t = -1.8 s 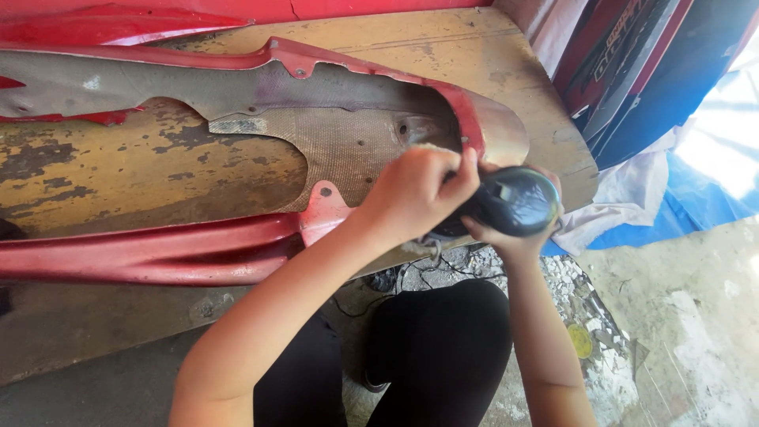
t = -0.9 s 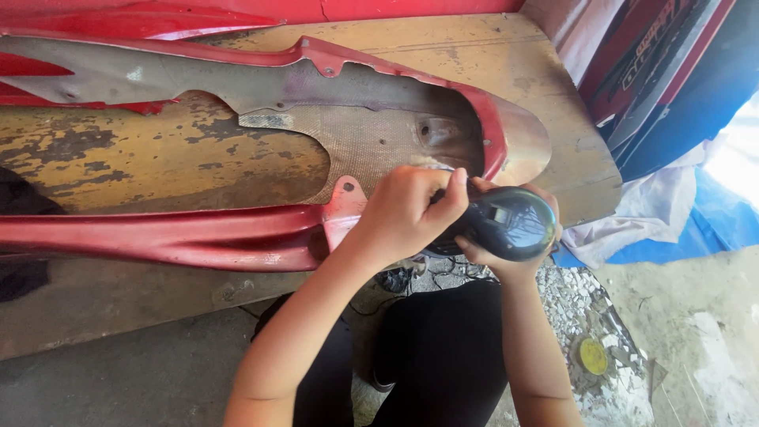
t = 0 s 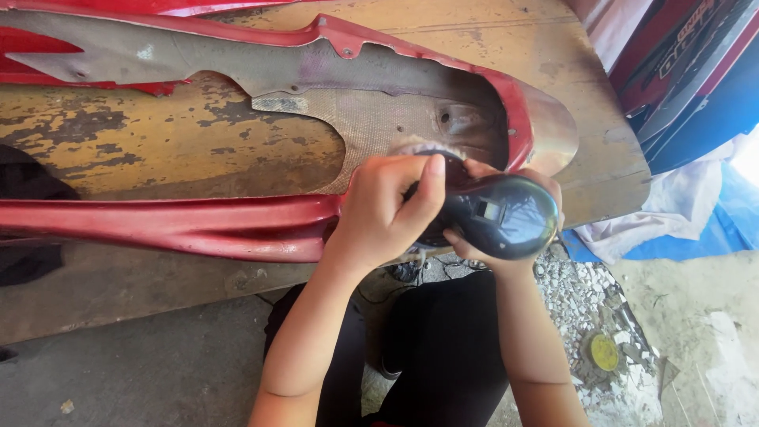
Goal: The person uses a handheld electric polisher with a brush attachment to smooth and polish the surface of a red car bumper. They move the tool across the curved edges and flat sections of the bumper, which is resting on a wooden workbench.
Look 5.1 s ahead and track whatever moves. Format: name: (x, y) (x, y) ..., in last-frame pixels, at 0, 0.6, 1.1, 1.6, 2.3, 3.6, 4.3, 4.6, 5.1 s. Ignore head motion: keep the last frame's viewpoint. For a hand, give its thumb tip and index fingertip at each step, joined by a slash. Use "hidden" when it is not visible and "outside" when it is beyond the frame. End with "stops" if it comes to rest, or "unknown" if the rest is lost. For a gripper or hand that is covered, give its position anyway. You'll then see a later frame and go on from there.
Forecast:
black electric polisher with wool pad: (472, 209) (472, 219) (461, 213) (433, 191) (408, 199) (351, 208) (306, 228) (317, 234) (334, 224)
left hand: (444, 162)/(432, 192) (456, 180)/(453, 196) (437, 176)/(437, 192) (392, 143)/(398, 164) (351, 152)/(344, 184) (260, 173)/(293, 198) (192, 215)/(243, 229) (234, 218)/(260, 240) (243, 227)/(250, 250)
right hand: (443, 232)/(503, 174) (446, 246)/(500, 189) (435, 246)/(498, 178) (414, 222)/(474, 151) (396, 229)/(457, 162) (351, 218)/(397, 163) (308, 232)/(328, 188) (314, 255)/(364, 199) (383, 202)/(391, 196)

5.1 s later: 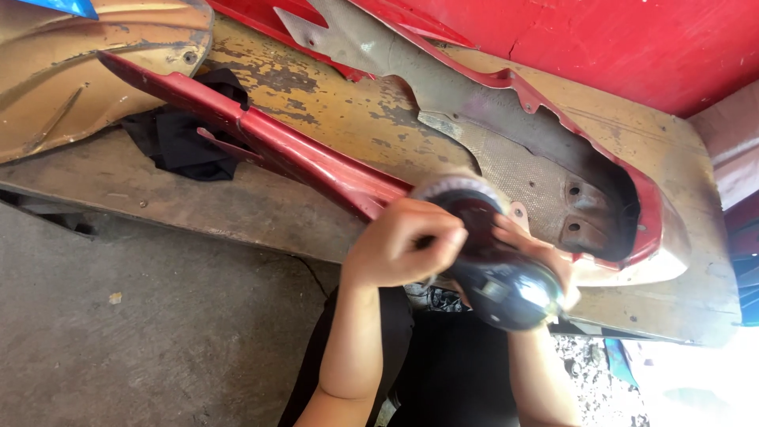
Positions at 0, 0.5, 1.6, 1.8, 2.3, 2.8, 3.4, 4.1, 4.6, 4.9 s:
black electric polisher with wool pad: (486, 257) (473, 256) (459, 239) (452, 220) (449, 213) (430, 204) (418, 199) (394, 196) (409, 201) (402, 222)
left hand: (456, 232)/(433, 251) (437, 234)/(416, 256) (418, 219)/(403, 236) (399, 197)/(399, 220) (388, 191)/(392, 217) (369, 174)/(373, 200) (351, 170)/(358, 198) (304, 175)/(335, 198) (327, 178)/(351, 202) (314, 200)/(341, 226)
right hand: (514, 255)/(520, 253) (516, 248)/(516, 246) (444, 264)/(505, 220) (460, 226)/(502, 198) (449, 229)/(493, 193) (455, 202)/(478, 182) (451, 192)/(456, 191) (430, 185)/(439, 183) (476, 179)/(453, 185) (445, 205)/(431, 199)

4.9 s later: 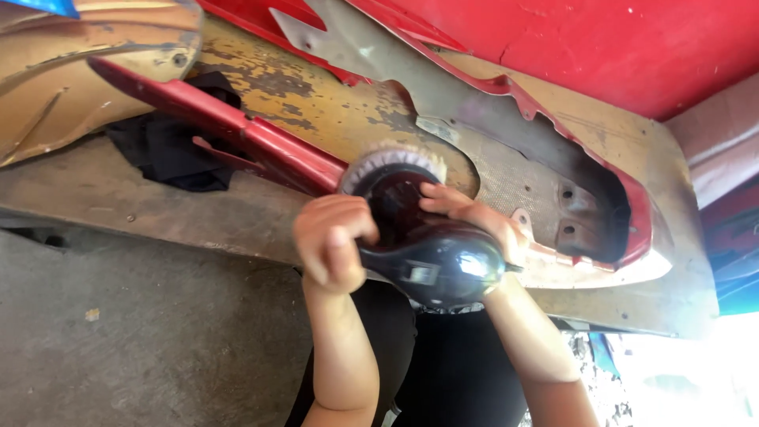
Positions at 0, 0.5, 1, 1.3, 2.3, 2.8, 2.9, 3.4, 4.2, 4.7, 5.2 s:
black electric polisher with wool pad: (415, 237) (444, 240) (464, 250) (473, 259) (485, 257) (488, 231) (479, 226) (437, 227) (415, 234) (362, 230) (305, 217)
left hand: (342, 221)/(360, 244) (386, 215)/(392, 240) (419, 229)/(413, 252) (441, 233)/(430, 256) (451, 228)/(439, 248) (465, 191)/(447, 223) (467, 179)/(448, 208) (377, 191)/(383, 220) (343, 210)/(350, 238) (246, 220)/(287, 235) (176, 221)/(243, 227)
right hand: (451, 217)/(436, 211) (486, 229)/(467, 223) (494, 247)/(493, 241) (511, 248)/(493, 243) (515, 257)/(515, 247) (459, 254)/(525, 214) (441, 246)/(515, 205) (461, 220)/(462, 210) (451, 227)/(461, 216) (406, 209)/(404, 203) (328, 206)/(342, 184)

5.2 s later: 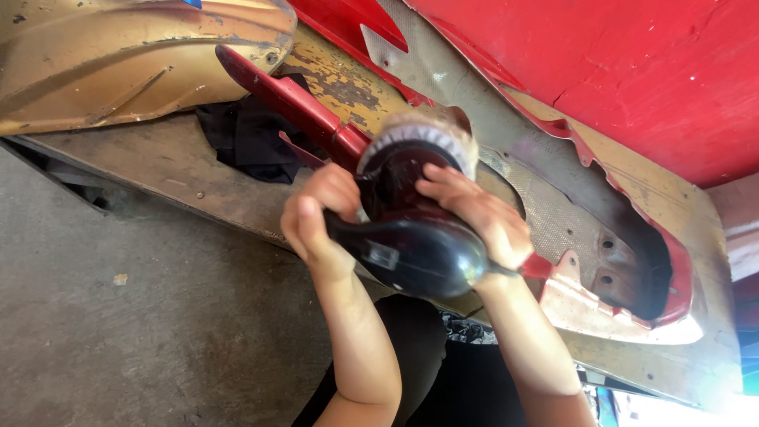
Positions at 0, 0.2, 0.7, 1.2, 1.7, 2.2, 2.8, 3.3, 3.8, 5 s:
black electric polisher with wool pad: (410, 219) (436, 220) (387, 212) (350, 209) (348, 178) (378, 173) (358, 157) (344, 124) (351, 112) (281, 93)
left hand: (307, 199)/(347, 216) (353, 192)/(377, 210) (274, 195)/(325, 220) (219, 210)/(277, 225) (223, 167)/(272, 195) (279, 140)/(314, 171) (254, 122)/(296, 154) (218, 81)/(272, 123) (224, 69)/(283, 104) (126, 63)/(206, 109)
right hand: (432, 214)/(448, 198) (488, 219)/(478, 210) (418, 215)/(424, 194) (370, 204)/(376, 206) (366, 179)/(373, 166) (383, 170)/(413, 145) (374, 148)/(397, 132) (359, 111)/(383, 89) (371, 102)/(401, 77) (290, 95)/(307, 60)

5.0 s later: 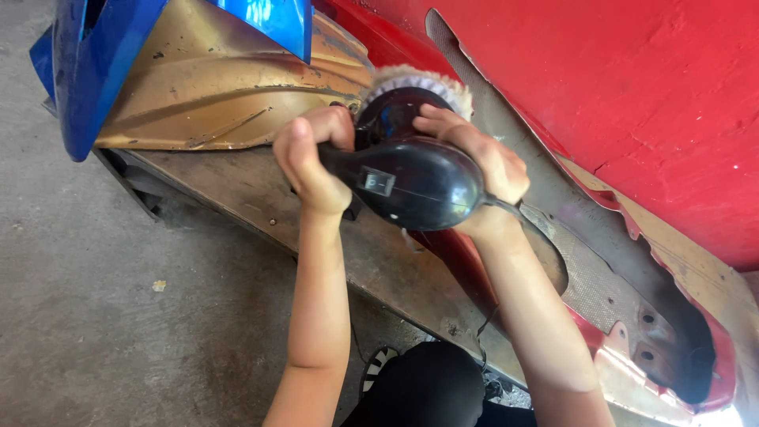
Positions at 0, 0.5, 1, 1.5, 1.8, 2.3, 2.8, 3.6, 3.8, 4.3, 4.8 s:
black electric polisher with wool pad: (407, 157) (409, 148) (400, 155) (408, 153) (371, 134) (380, 116) (382, 121) (413, 168) (426, 183) (419, 206) (411, 205)
left hand: (299, 120)/(331, 156) (302, 106)/(337, 143) (290, 119)/(326, 156) (306, 113)/(332, 151) (242, 102)/(289, 136) (256, 80)/(295, 115) (259, 90)/(298, 121) (292, 140)/(331, 173) (323, 153)/(352, 184) (308, 190)/(345, 210) (293, 193)/(331, 212)
right hand: (411, 158)/(438, 134) (404, 156)/(440, 116) (404, 158)/(424, 126) (410, 155)/(436, 130) (371, 140)/(391, 100) (372, 131)/(402, 78) (379, 132)/(405, 86) (414, 172)/(437, 146) (432, 189)/(455, 163) (441, 203)/(449, 192) (427, 207)/(432, 194)

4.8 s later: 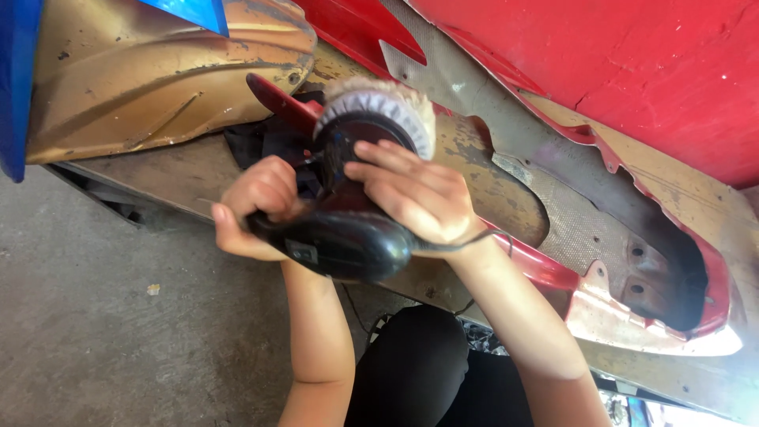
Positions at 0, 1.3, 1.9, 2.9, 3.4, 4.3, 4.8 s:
black electric polisher with wool pad: (353, 196) (386, 231) (394, 238) (424, 258) (471, 278) (508, 281) (535, 273)
left hand: (216, 211)/(275, 217) (266, 235)/(314, 241) (274, 236)/(317, 246) (319, 249)/(351, 260) (391, 257)/(401, 274) (438, 255)/(437, 275) (474, 235)/(466, 259)
right hand: (369, 196)/(370, 181) (406, 233)/(407, 217) (409, 246)/(415, 225) (449, 249)/(451, 249) (496, 278)/(506, 262) (521, 288)/(544, 268) (535, 265)/(565, 259)

